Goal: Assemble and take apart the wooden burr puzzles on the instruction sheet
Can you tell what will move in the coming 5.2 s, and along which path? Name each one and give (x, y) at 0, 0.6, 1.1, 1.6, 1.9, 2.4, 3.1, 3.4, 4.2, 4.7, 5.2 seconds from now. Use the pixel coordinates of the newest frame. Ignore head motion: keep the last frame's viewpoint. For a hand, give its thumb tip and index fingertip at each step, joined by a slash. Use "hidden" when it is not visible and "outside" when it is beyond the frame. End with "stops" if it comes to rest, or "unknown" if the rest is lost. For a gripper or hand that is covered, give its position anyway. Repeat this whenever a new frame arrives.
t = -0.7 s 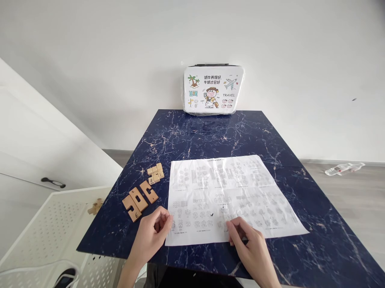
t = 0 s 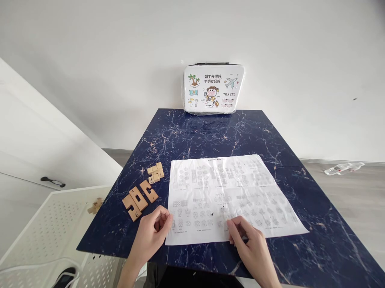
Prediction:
small pale notched wooden block: (151, 175) (151, 175) (151, 175) hidden hidden hidden (190, 210) (198, 215) (207, 223) (199, 219) (197, 219)
small pale notched wooden block: (155, 173) (155, 173) (155, 173) (158, 172) (158, 171) (160, 174) (193, 207) (202, 214) (211, 220) (206, 219) (206, 219)
small pale notched wooden block marked 1: (161, 170) (161, 170) (161, 170) (161, 169) (161, 169) (165, 172) (197, 205) (206, 212) (214, 218) stops
left hand: (173, 217)/(167, 228) (173, 217)/(167, 227) (162, 187)/(155, 185) (171, 175)/(161, 163) (171, 174)/(161, 166) (173, 177)/(165, 169) (209, 219)/(198, 196) (217, 226)/(206, 202) (225, 231)/(216, 204) (202, 234)/(199, 200) (204, 232)/(197, 204)
right hand: (228, 221)/(230, 237) (227, 223)/(229, 238) (227, 223)/(229, 237) (226, 224)/(228, 238) (226, 224)/(229, 238) (227, 224)/(228, 237) (226, 223)/(229, 237) (226, 223)/(229, 237) (227, 222)/(228, 236) (226, 223)/(229, 237) (220, 230)/(219, 224)

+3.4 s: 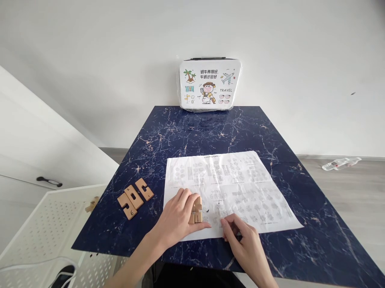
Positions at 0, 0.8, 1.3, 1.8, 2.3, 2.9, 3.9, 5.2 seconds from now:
small pale notched wooden block: (192, 214) (202, 221) (194, 217) (192, 217) (164, 225) (167, 210) (179, 205) hidden
small pale notched wooden block: (196, 212) (205, 218) (201, 217) (201, 217) (201, 217) (201, 217) (201, 217) (227, 214)
small pale notched wooden block marked 1: (200, 210) (208, 215) (208, 215) (208, 215) (208, 215) (208, 215) (208, 215) (214, 215)
left hand: (212, 224)/(201, 200) (220, 229)/(211, 202) (197, 232)/(193, 198) (198, 230)/(192, 202) (157, 217)/(169, 235) (177, 210)/(176, 194) (184, 211)/(184, 199) (220, 232)/(211, 202)
right hand: (221, 220)/(223, 234) (221, 220)/(223, 233) (221, 220)/(224, 234) (214, 227)/(213, 221) (212, 228)/(208, 221) (213, 227)/(209, 221) (213, 226)/(211, 218) (232, 217)/(228, 215)

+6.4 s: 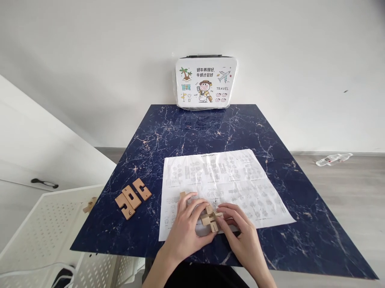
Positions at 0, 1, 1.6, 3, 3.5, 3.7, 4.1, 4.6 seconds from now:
small pale notched wooden block: (182, 195) (182, 195) (182, 195) (190, 207) (192, 223) (192, 228) (193, 226) (190, 227)
small pale notched wooden block: (209, 218) (212, 219) (210, 220) (172, 220) (173, 221) (173, 222) (172, 222) (169, 221)
small pale notched wooden block marked 1: (212, 219) (215, 227) (214, 229) (174, 227) (174, 227) (175, 228) (176, 229) (173, 226)
left hand: (213, 228)/(212, 208) (213, 232)/(217, 210) (213, 236)/(217, 213) (175, 234)/(171, 211) (177, 235)/(172, 212) (177, 236)/(173, 213) (177, 235)/(173, 212) (175, 233)/(170, 212)
right hand: (220, 218)/(215, 213) (221, 217)/(217, 212) (221, 216)/(217, 213) (189, 220)/(188, 212) (186, 237)/(193, 207) (183, 243)/(191, 217) (190, 227)/(187, 225) (197, 235)/(190, 214)

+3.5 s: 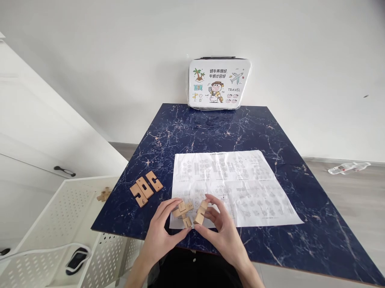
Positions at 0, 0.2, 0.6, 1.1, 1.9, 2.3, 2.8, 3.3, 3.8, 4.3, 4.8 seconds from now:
small pale notched wooden block: (202, 212) (202, 216) (202, 215) (199, 216) (196, 220) (196, 221) (194, 222) (190, 221) (190, 220) (190, 219) (185, 220)
small pale notched wooden block: (183, 210) (183, 211) (182, 210) (180, 209) (185, 214) (185, 216) (184, 216) (181, 216) stops
small pale notched wooden block marked 1: (185, 215) (185, 216) (186, 217) (184, 214) (188, 221) (188, 222) (187, 223) (186, 222) (186, 224) (187, 223) (185, 226)
left hand: (186, 223)/(183, 201) (187, 224)/(184, 202) (187, 223)/(183, 201) (185, 220)/(182, 200) (189, 227)/(188, 205) (189, 229)/(188, 206) (190, 231)/(187, 206) (187, 227)/(184, 207) (188, 229)/(186, 206) (187, 227)/(187, 206) (188, 235)/(186, 207)
right hand: (196, 223)/(203, 198) (194, 228)/(201, 207) (200, 214)/(196, 214) (207, 221)/(200, 204) (199, 219)/(194, 208) (198, 224)/(197, 222) (197, 228)/(193, 227) (194, 227)/(189, 222) (195, 224)/(189, 221) (190, 226)/(185, 221) (196, 222)/(190, 210)

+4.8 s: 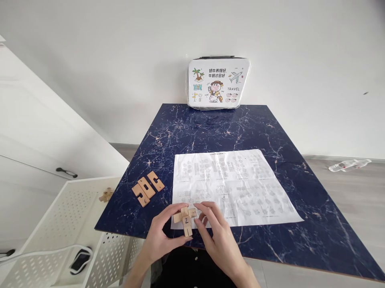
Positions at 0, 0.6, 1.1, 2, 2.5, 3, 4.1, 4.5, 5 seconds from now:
small pale notched wooden block: (186, 219) (186, 221) (184, 221) (246, 172) (260, 168) (257, 167) stops
small pale notched wooden block: (182, 215) (181, 223) (180, 223) (245, 173) (260, 169) stops
small pale notched wooden block marked 1: (187, 225) (185, 228) (183, 227) (246, 173) (260, 169) (257, 168) stops
left hand: (190, 233)/(188, 206) (189, 241)/(189, 212) (188, 245)/(186, 210) (184, 222)/(187, 209) (185, 221)/(188, 213) (183, 217)/(187, 215) (165, 186)/(157, 172) stops
right hand: (198, 220)/(192, 209) (194, 218)/(195, 232) (193, 218)/(193, 232) (254, 172)/(253, 187) (270, 171)/(267, 185) (224, 205)/(225, 215) stops

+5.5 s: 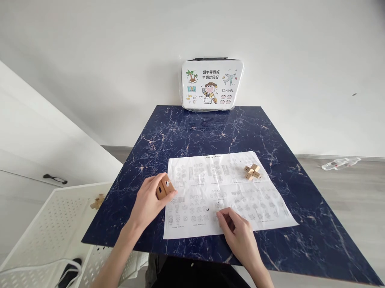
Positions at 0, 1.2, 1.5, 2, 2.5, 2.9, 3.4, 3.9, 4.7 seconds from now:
brown C-shaped wooden plate marked 3: hidden (188, 210) (187, 210) (187, 210) (183, 208) (184, 206) (189, 208) (188, 219) (187, 232)
brown slotted wooden plate marked 2: (161, 190) (197, 206) (196, 207) (196, 207) (196, 209) (201, 199) (206, 196) (200, 214) (201, 225)
brown C-shaped wooden plate marked 1: (168, 186) (204, 204) (203, 210) stops
left hand: (174, 191)/(167, 174) (199, 224)/(193, 190) (195, 226)/(189, 192) (194, 225)/(188, 194) (180, 223)/(181, 196) (187, 212)/(182, 212) (192, 213)/(186, 213) (181, 220)/(181, 239) (177, 231)/(173, 255)
right hand: (218, 214)/(218, 223) (218, 214)/(218, 222) (215, 214)/(215, 218) (205, 218)/(205, 205) (198, 223)/(192, 194) (198, 211)/(203, 186) (203, 206)/(209, 187) (197, 234)/(201, 199) (200, 252)/(203, 207)

